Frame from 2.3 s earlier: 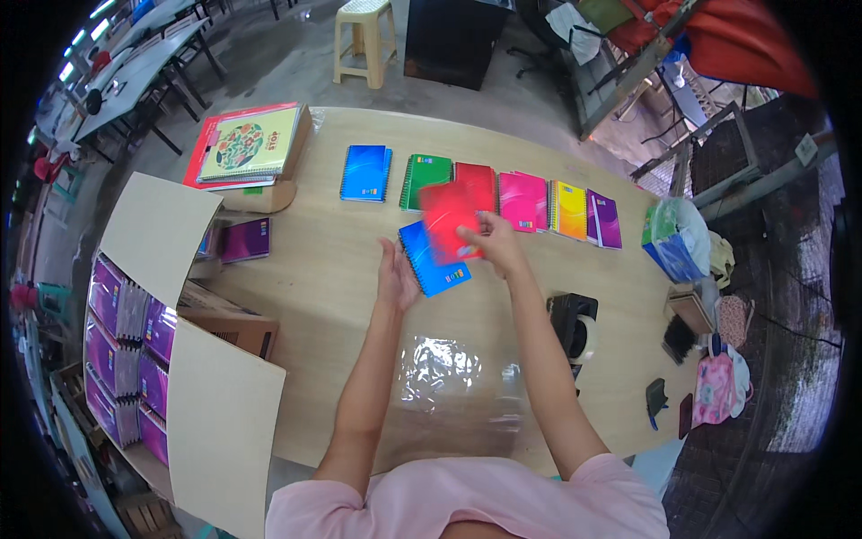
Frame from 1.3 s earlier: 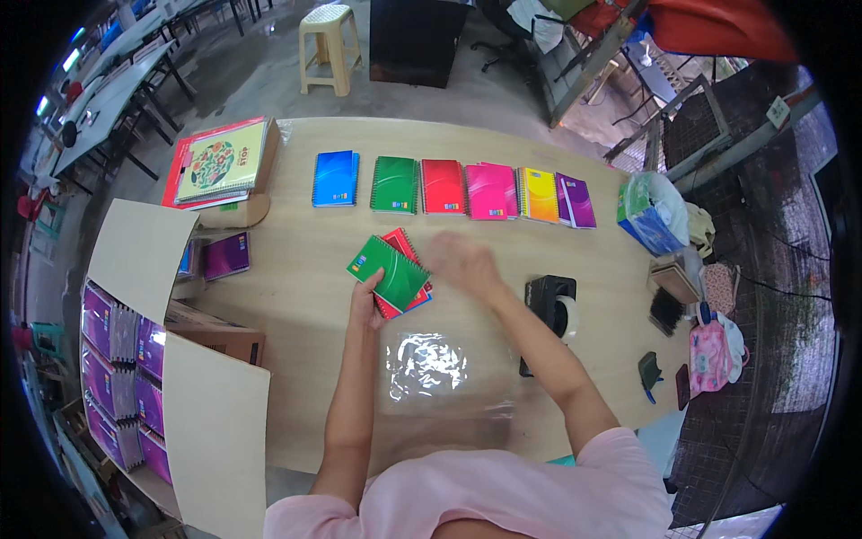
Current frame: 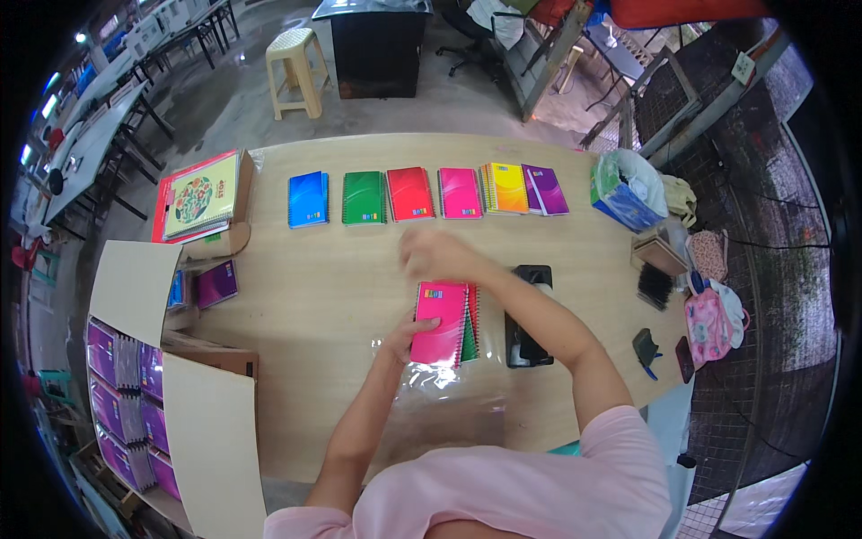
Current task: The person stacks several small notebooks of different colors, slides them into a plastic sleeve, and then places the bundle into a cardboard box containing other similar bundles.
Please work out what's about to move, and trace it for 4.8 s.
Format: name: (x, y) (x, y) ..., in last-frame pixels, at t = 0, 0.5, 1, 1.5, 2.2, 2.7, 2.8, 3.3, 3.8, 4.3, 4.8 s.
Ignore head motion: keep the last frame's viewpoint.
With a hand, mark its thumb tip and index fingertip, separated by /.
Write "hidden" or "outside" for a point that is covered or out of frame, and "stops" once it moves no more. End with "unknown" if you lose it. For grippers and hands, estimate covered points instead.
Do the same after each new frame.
blue spiral notebook: hidden hidden hidden hidden hidden hidden hidden hidden (478, 440) (449, 428) (451, 427)
red spiral notebook: (471, 302) (424, 255) (432, 267) (440, 278) (440, 256) (436, 263) (417, 271) (433, 344) hidden hidden hidden
green spiral notebook: (469, 340) (449, 306) (441, 299) (461, 317) (467, 297) (468, 307) (452, 308) hidden hidden hidden hidden
pink spiral notebook: (439, 322) (416, 294) (402, 297) (457, 359) (469, 327) (466, 349) (455, 355) hidden hidden hidden hidden
yellow spiral notebook: (508, 187) (507, 179) (494, 196) (424, 322) (433, 298) (433, 310) (419, 318) (429, 370) hidden hidden hidden
purple spiral notebook: (548, 190) (548, 190) (548, 190) (548, 190) (540, 184) (568, 174) (533, 183) (431, 402) (484, 410) (449, 404) (453, 404)
left hand: (435, 315)/(443, 301) (417, 294)/(414, 278) (410, 289)/(396, 274) (423, 322)/(426, 308) (432, 302)/(429, 286) (431, 313)/(416, 291) (425, 315)/(407, 297) (431, 403)/(424, 378) (454, 463)/(439, 405) (460, 450)/(426, 384) (457, 435)/(435, 393)
right hand: (429, 263)/(422, 253) (487, 208)/(510, 189) (508, 204)/(511, 191) (477, 281)/(481, 274) (524, 205)/(538, 193) (567, 189)/(570, 170) (553, 201)/(552, 174) (471, 421)/(458, 392) (476, 450)/(485, 402) (437, 433)/(471, 386) (465, 408)/(467, 393)

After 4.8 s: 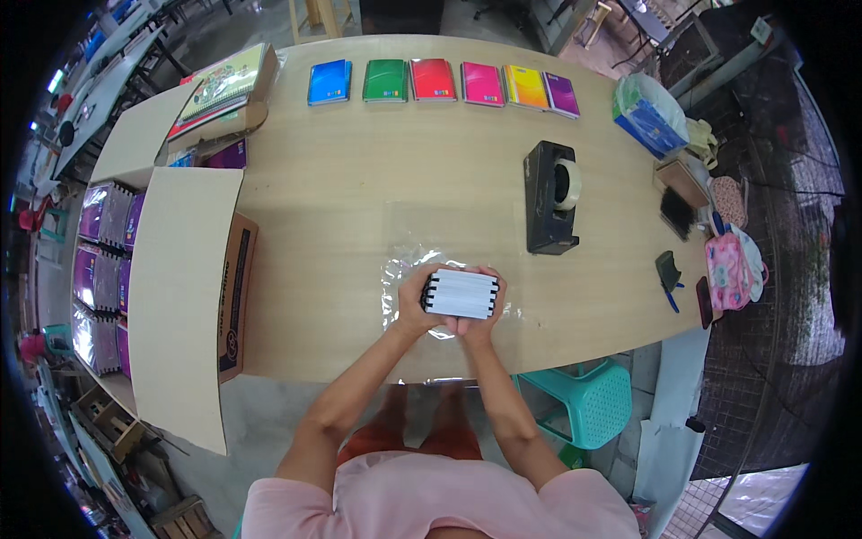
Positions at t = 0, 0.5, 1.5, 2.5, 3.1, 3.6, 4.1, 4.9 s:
blue spiral notebook: (459, 311) (472, 304) (450, 292) stops
clear plastic sleeve: (448, 329) (448, 329) (463, 306) (457, 287) (444, 276) (440, 270) (441, 261) (440, 258)
left hand: (467, 315)/(444, 265) (408, 325)/(379, 250) (418, 333)/(416, 329) (393, 308)/(388, 294) (475, 344)/(481, 304) (471, 344)/(477, 305) (466, 334)/(469, 294) (465, 331)/(469, 293)
right hand: (477, 284)/(479, 269) (448, 292)/(460, 253) (460, 354)/(464, 341) (504, 293)/(506, 288) (461, 243)/(468, 246) (468, 219)/(468, 212) (473, 219)/(466, 214) (468, 223)/(465, 220)

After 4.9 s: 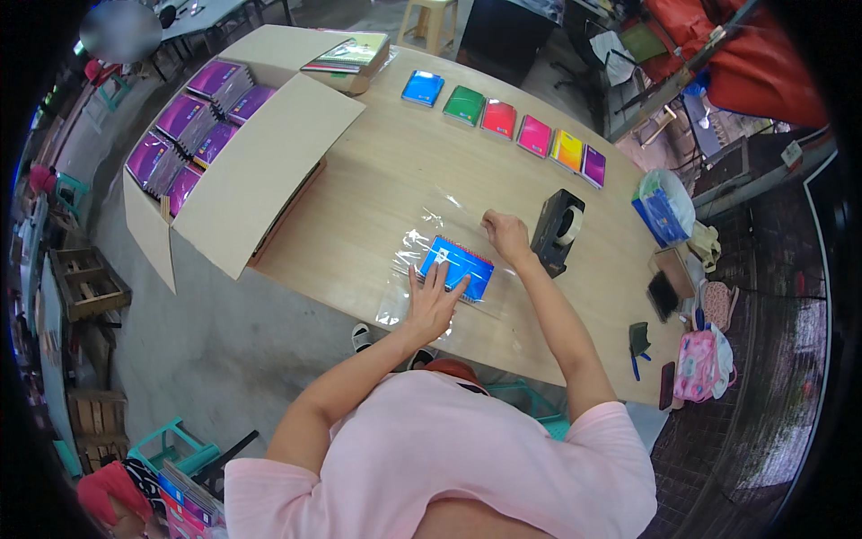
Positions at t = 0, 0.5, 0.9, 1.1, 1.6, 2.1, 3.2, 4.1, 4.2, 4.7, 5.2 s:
left hand: (453, 310)/(469, 277) (452, 309)/(469, 278) (445, 303)/(467, 279) (448, 300)/(466, 281) (454, 295)/(452, 272) (435, 286)/(446, 265) (436, 290)/(447, 268) (452, 298)/(419, 245) (447, 300)/(417, 248) (412, 287)/(448, 270) (435, 295)/(455, 270)
right hand: (487, 228)/(486, 225) (482, 239)/(481, 233) (466, 259)/(463, 253) (464, 265)/(461, 261) (456, 279)/(454, 269) (456, 295)/(453, 272) (458, 274)/(493, 243) (442, 291)/(470, 242) (443, 291)/(473, 242) (486, 269)/(484, 262) (452, 267)/(463, 209)

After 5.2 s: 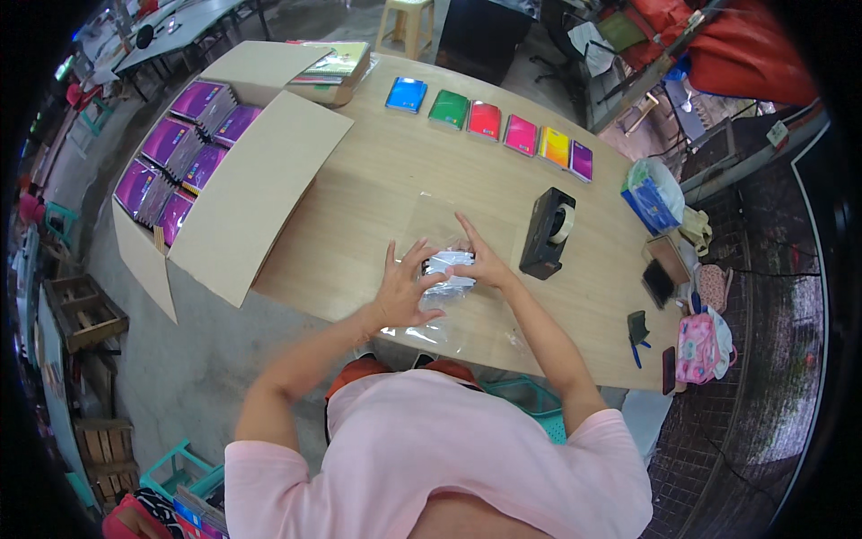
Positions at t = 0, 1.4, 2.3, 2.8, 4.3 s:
blue spiral notebook: (447, 276) (457, 273) (451, 270) (478, 275) (450, 268)
clear plastic sleeve: (447, 267) (457, 268) (451, 264) (478, 266) (453, 263)
left hand: (435, 303)/(454, 277) (450, 276)/(450, 269) (450, 279)/(445, 252) (461, 287)/(445, 227) (449, 290)/(442, 263)
right hand: (450, 274)/(456, 215) (560, 252)/(560, 256) (453, 285)/(454, 302) (486, 284)/(476, 259) (492, 279)/(507, 235)

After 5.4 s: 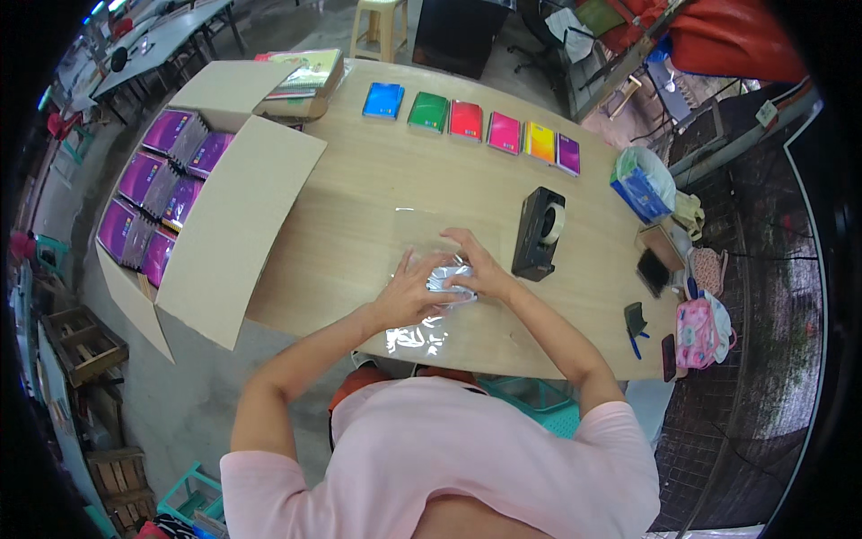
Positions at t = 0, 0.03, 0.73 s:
left hand: (438, 317)/(464, 292) (440, 314)/(463, 289) (452, 286)/(440, 267)
right hand: (445, 280)/(443, 236) (445, 282)/(445, 233) (451, 262)/(450, 249)

